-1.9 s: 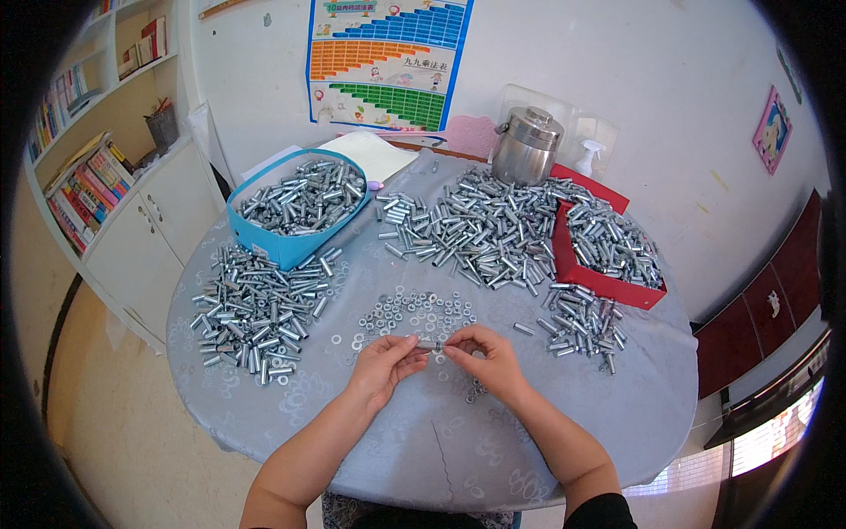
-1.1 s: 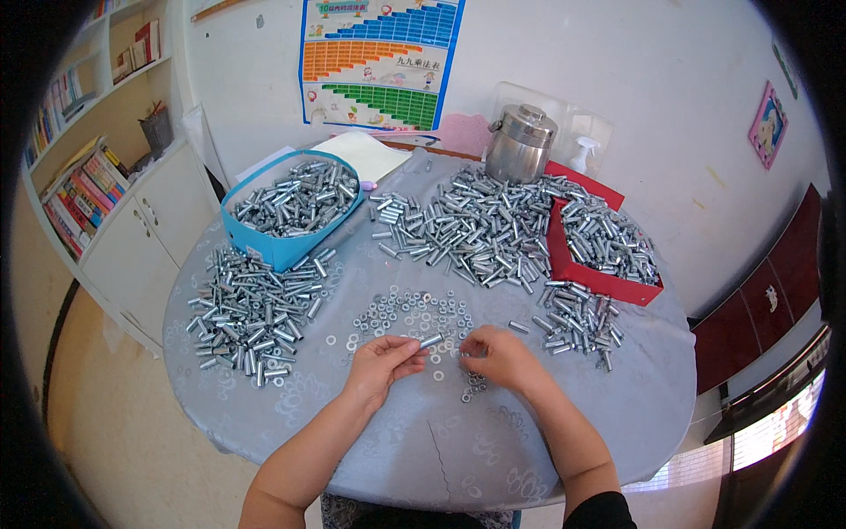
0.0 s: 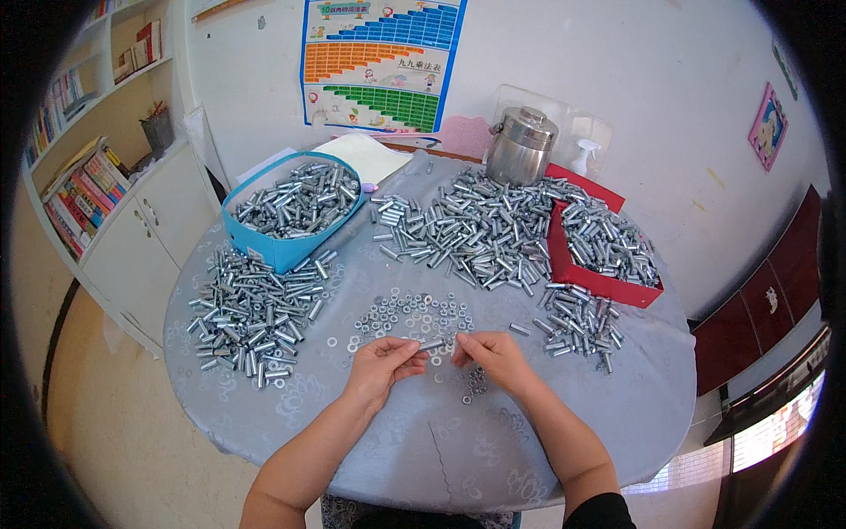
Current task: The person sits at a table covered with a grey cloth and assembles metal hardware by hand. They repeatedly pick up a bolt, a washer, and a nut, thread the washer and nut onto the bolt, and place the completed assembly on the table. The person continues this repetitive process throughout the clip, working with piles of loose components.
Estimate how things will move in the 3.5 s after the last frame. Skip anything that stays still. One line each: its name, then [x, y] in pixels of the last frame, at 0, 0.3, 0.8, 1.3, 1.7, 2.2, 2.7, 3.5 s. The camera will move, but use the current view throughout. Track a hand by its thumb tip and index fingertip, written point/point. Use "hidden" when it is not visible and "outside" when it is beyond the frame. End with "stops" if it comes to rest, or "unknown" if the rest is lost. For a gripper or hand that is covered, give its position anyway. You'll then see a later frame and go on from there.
silver sleeve anchor bolt: [431, 345] [431, 344] [433, 347] [573, 286] [577, 287] hidden hidden hidden
silver sleeve anchor bolt: [520, 329] [520, 329] [520, 329] [520, 329] [520, 329] hidden hidden [492, 310]
left hand: [414, 344]/[416, 345] [412, 343]/[414, 343] [412, 346]/[413, 344] [397, 334]/[402, 329] [390, 333]/[396, 329] [413, 329]/[415, 327] [440, 262]/[434, 258] [422, 285]/[419, 286]
right hand: [463, 333]/[455, 352] [465, 331]/[450, 346] [453, 345]/[441, 339] [573, 295]/[574, 286] [577, 291]/[578, 286] [489, 327]/[486, 314] [489, 328]/[497, 312] [483, 315]/[487, 298]

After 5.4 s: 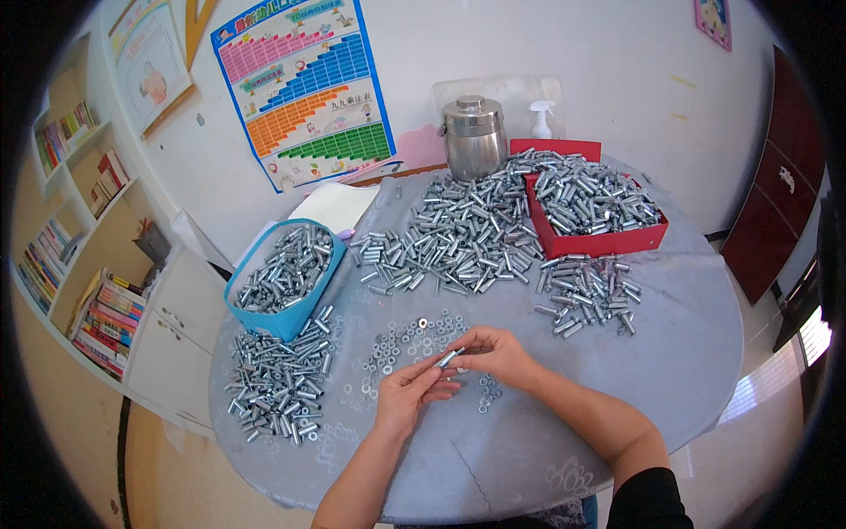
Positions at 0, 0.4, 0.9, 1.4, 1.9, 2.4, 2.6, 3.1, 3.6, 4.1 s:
silver sleeve anchor bolt: [448, 357] [408, 343] [421, 350] [430, 354] [440, 359] [438, 359] [437, 359] [444, 360] [442, 362] [433, 357]
left hand: [433, 368]/[441, 357] [400, 354]/[402, 350] [411, 358]/[412, 353] [418, 361]/[421, 359] [425, 366]/[432, 367] [423, 365]/[430, 364] [423, 365]/[429, 365] [426, 366]/[432, 368] [425, 365]/[431, 369] [419, 361]/[425, 366]
right hand: [457, 360]/[452, 349] [458, 399]/[459, 387] [458, 402]/[455, 391] [453, 356]/[455, 348] [456, 347]/[452, 343] [499, 376]/[487, 369] [497, 380]/[487, 371] [465, 354]/[458, 339] [460, 357]/[459, 347] [465, 338]/[458, 356]

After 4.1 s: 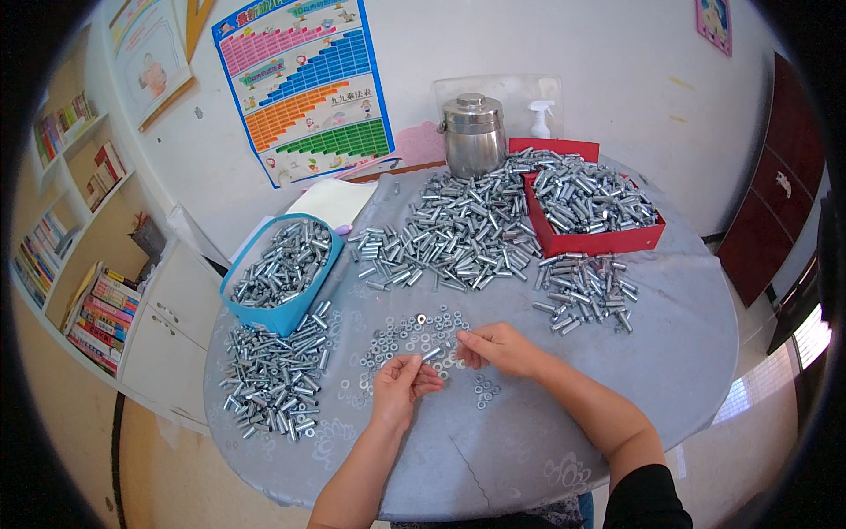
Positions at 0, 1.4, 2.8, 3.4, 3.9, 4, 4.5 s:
silver sleeve anchor bolt: [431, 353] [549, 258] hidden hidden hidden hidden hidden
silver sleeve anchor bolt: hidden hidden hidden [485, 287] [443, 355] [446, 359] [435, 360]
left hand: [417, 357]/[423, 363] [411, 354]/[417, 348] [409, 351]/[415, 346] [413, 353]/[419, 347] [447, 368]/[440, 344] [447, 368]/[440, 348] [437, 366]/[431, 356]
right hand: [463, 334]/[456, 352] [552, 267]/[554, 257] [493, 283]/[483, 274] [488, 290]/[485, 286] [457, 358]/[452, 349] [457, 355]/[452, 346] [462, 340]/[461, 315]

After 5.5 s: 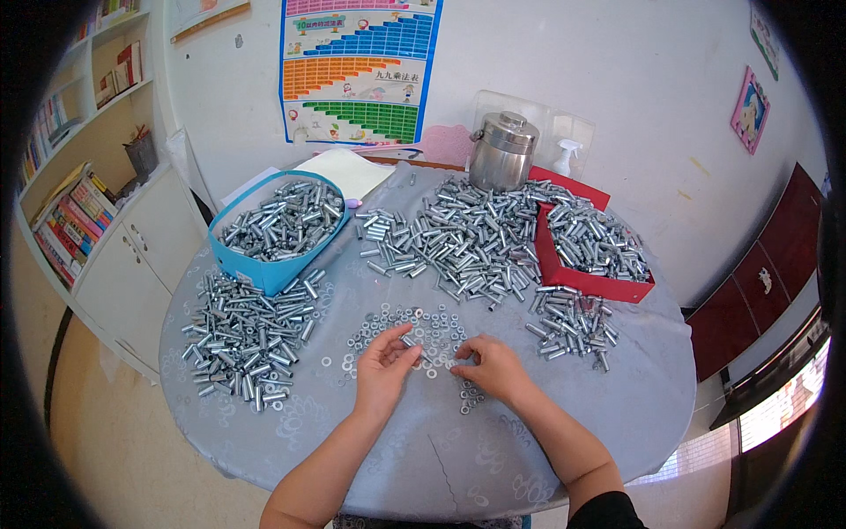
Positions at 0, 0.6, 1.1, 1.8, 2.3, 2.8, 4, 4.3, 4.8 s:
silver sleeve anchor bolt: [411, 343] [422, 351] [431, 355] [432, 345] [430, 346] [432, 347] [433, 349] [443, 356] [432, 349]
left hand: [420, 351]/[412, 328] [413, 349]/[410, 336] [415, 350]/[418, 346] [413, 349]/[420, 352] [414, 348]/[419, 349] [414, 349]/[419, 350] [414, 350]/[420, 351] [422, 354]/[427, 355] [414, 349]/[418, 350]
right hand: [456, 370]/[462, 360] [453, 369]/[461, 361] [451, 356]/[450, 349] [456, 353]/[452, 343] [457, 362]/[457, 353] [461, 345]/[460, 337] [455, 352]/[454, 338] [460, 346]/[457, 351] [468, 335]/[452, 350]

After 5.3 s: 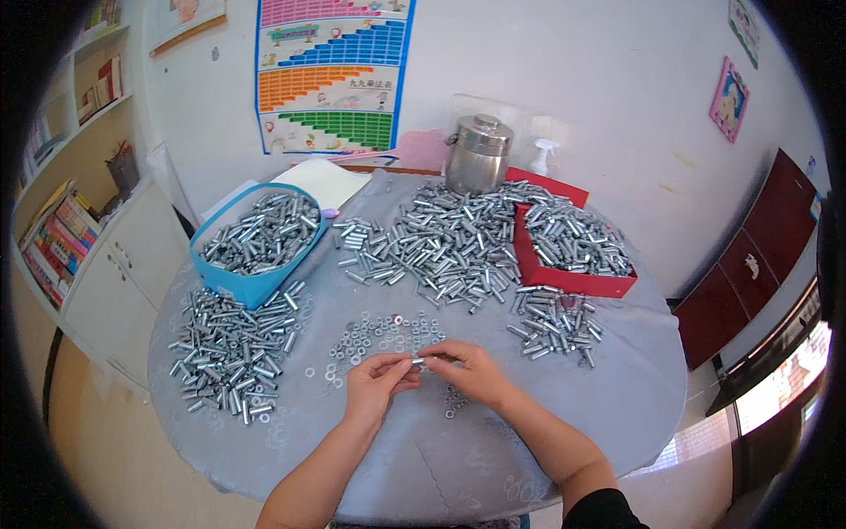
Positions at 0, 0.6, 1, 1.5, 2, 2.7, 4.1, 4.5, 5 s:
silver sleeve anchor bolt: [418, 361] [574, 296] hidden hidden hidden hidden hidden hidden hidden
silver sleeve anchor bolt: hidden hidden hidden [463, 318] [423, 354] [431, 361] [413, 358] [411, 349] [400, 345]
left hand: [406, 363]/[408, 356] [389, 352]/[396, 346] [387, 354]/[393, 348] [403, 361]/[405, 350] [419, 372]/[416, 356] [422, 381]/[422, 364] [397, 358]/[398, 355] [391, 354]/[396, 354] [384, 349]/[386, 349]
right hand: [433, 358]/[424, 355] [571, 299]/[578, 297] [509, 304]/[508, 291] [462, 327]/[458, 315] [438, 350]/[431, 341] [442, 352]/[438, 348] [433, 361]/[433, 355] [434, 356]/[431, 343] [435, 357]/[433, 350]

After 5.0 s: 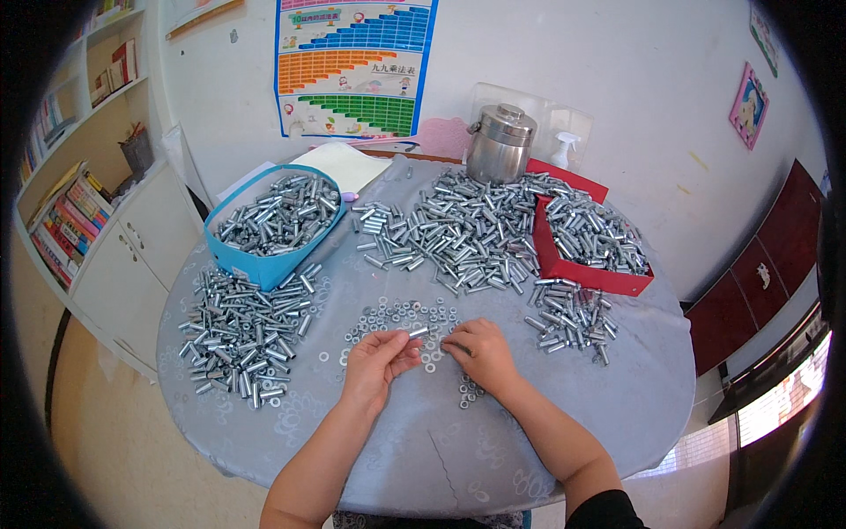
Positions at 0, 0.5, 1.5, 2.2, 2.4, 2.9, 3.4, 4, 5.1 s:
silver sleeve anchor bolt: [418, 332] [431, 343] [426, 339] [438, 351] [434, 348] [436, 349] [430, 344] [479, 311] hidden
left hand: [402, 336]/[403, 336] [414, 344]/[416, 344] [407, 341]/[413, 343] [419, 349]/[422, 351] [416, 346]/[418, 350] [416, 347]/[419, 350] [411, 343]/[413, 346] [419, 345]/[426, 342] [401, 335]/[407, 333]
right hand: [451, 346]/[450, 339] [453, 347]/[455, 339] [457, 354]/[459, 343] [456, 343]/[457, 343] [454, 347]/[455, 341] [466, 329]/[457, 345] [467, 330]/[451, 348] [491, 319]/[492, 305] [499, 293]/[498, 283]

